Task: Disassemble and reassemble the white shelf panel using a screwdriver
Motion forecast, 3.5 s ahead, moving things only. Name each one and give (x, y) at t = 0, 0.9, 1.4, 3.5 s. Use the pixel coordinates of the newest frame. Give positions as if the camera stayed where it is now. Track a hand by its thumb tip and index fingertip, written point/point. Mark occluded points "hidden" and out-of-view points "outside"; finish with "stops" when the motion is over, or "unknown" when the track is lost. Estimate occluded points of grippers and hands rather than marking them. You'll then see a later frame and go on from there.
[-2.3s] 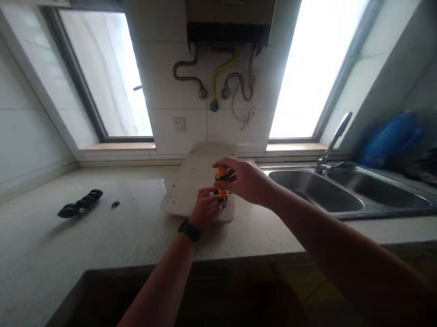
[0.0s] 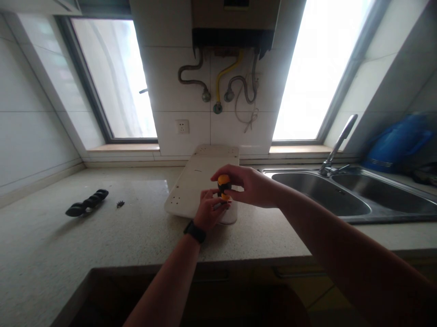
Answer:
right hand: (226, 194)/(214, 179) (217, 189)/(216, 179) (220, 187)/(216, 177) (213, 193)/(210, 178)

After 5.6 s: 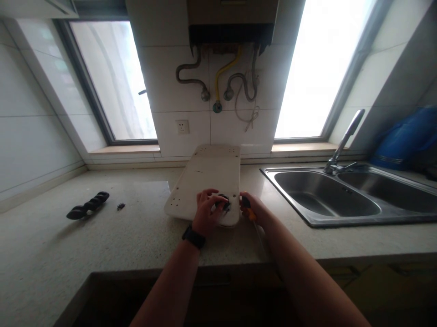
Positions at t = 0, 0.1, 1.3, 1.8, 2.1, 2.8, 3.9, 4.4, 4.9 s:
small dark screw: hidden hidden (208, 217) (119, 215) (117, 213) (116, 212) (113, 214) (116, 210) hidden
left hand: (221, 204)/(227, 202) (217, 206)/(226, 206) (207, 219)/(209, 217) (118, 214)/(119, 214) (116, 212)/(114, 213) (115, 212)/(112, 214) (111, 214)/(109, 216) (113, 216)/(115, 212) (114, 215)/(119, 209)
right hand: (240, 192)/(241, 197) (238, 193)/(238, 198) (234, 197)/(235, 199) stops

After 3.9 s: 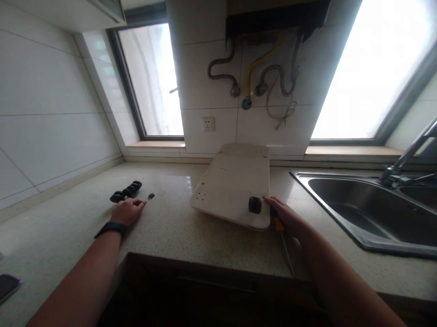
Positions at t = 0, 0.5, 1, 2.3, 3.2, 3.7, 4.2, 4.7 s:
orange and black screwdriver: (279, 225) (279, 226) (279, 226) (281, 229) (257, 164) (217, 163) (213, 165) (203, 163)
white shelf panel: (236, 184) (236, 184) (236, 184) (238, 183) (228, 179) (218, 176) (217, 174) (218, 171)
black caster wheel: (255, 205) (255, 205) (255, 205) (253, 207) (217, 201) (207, 197) stops
left hand: (144, 203)/(142, 204) (145, 205)/(147, 201) (146, 204)/(150, 199) (259, 212)/(261, 200) (215, 210)/(226, 200) (205, 204)/(216, 196) stops
right hand: (264, 198)/(262, 201) (264, 198)/(262, 200) (263, 199)/(263, 202) (264, 201)/(265, 201) (262, 145)/(266, 137) (214, 153)/(218, 145) (209, 161)/(211, 151) (193, 169)/(200, 155)

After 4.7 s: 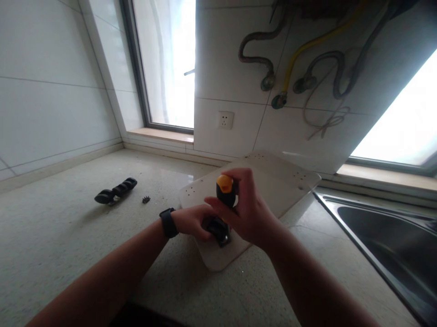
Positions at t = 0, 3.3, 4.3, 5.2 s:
black caster wheel: (218, 230) (223, 241) stops
left hand: (213, 240)/(227, 230) (240, 233)/(235, 222) (235, 229)/(231, 216) (237, 226)/(235, 221)
right hand: (209, 202)/(223, 179) (218, 202)/(221, 178) stops

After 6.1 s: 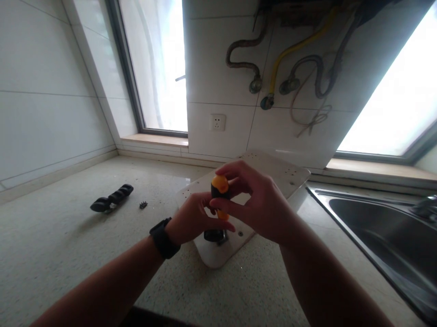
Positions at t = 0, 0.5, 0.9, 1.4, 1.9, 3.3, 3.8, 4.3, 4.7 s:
orange and black screwdriver: (221, 199) (222, 195) (216, 197) (222, 194) (217, 195) (222, 196) (228, 193) (232, 191) (235, 184)
black caster wheel: (214, 235) (214, 235) (214, 235) (214, 235) (214, 235) (214, 235) (217, 225) (222, 220) (225, 218)
right hand: (213, 205)/(215, 178) (219, 199)/(213, 177) (215, 205)/(206, 176) (221, 201)/(212, 177) (212, 207)/(205, 176) (223, 203)/(207, 175) (225, 201)/(216, 168) (216, 205)/(217, 176) (231, 191)/(233, 160)

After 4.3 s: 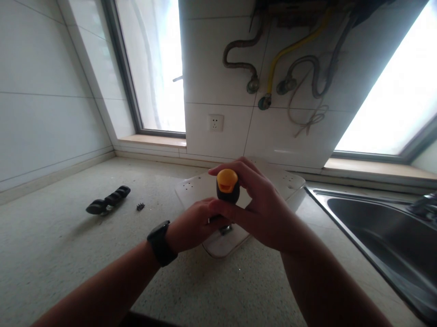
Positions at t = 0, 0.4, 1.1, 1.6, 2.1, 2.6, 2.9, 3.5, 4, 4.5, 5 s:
orange and black screwdriver: (227, 192) (231, 184) (259, 173) (278, 163) (260, 175) (303, 205) (313, 217) (311, 215) (308, 218) (312, 226) (313, 227)
white shelf panel: (238, 201) (239, 200) (249, 196) (244, 197) stops
black caster wheel: (219, 222) (222, 219) (226, 215) (221, 214) stops
small dark screw: hidden hidden hidden (254, 249) (213, 258) (144, 217) (126, 213) (135, 206) hidden hidden hidden
right hand: (211, 207)/(212, 176) (226, 192)/(228, 160) (264, 167)/(256, 140) (297, 141)/(286, 131) (283, 153)/(273, 144) (318, 194)/(310, 189) (320, 202)/(316, 197) (318, 201)/(313, 194) (316, 204)/(310, 198) (314, 202)/(316, 206) (320, 204)/(317, 208)

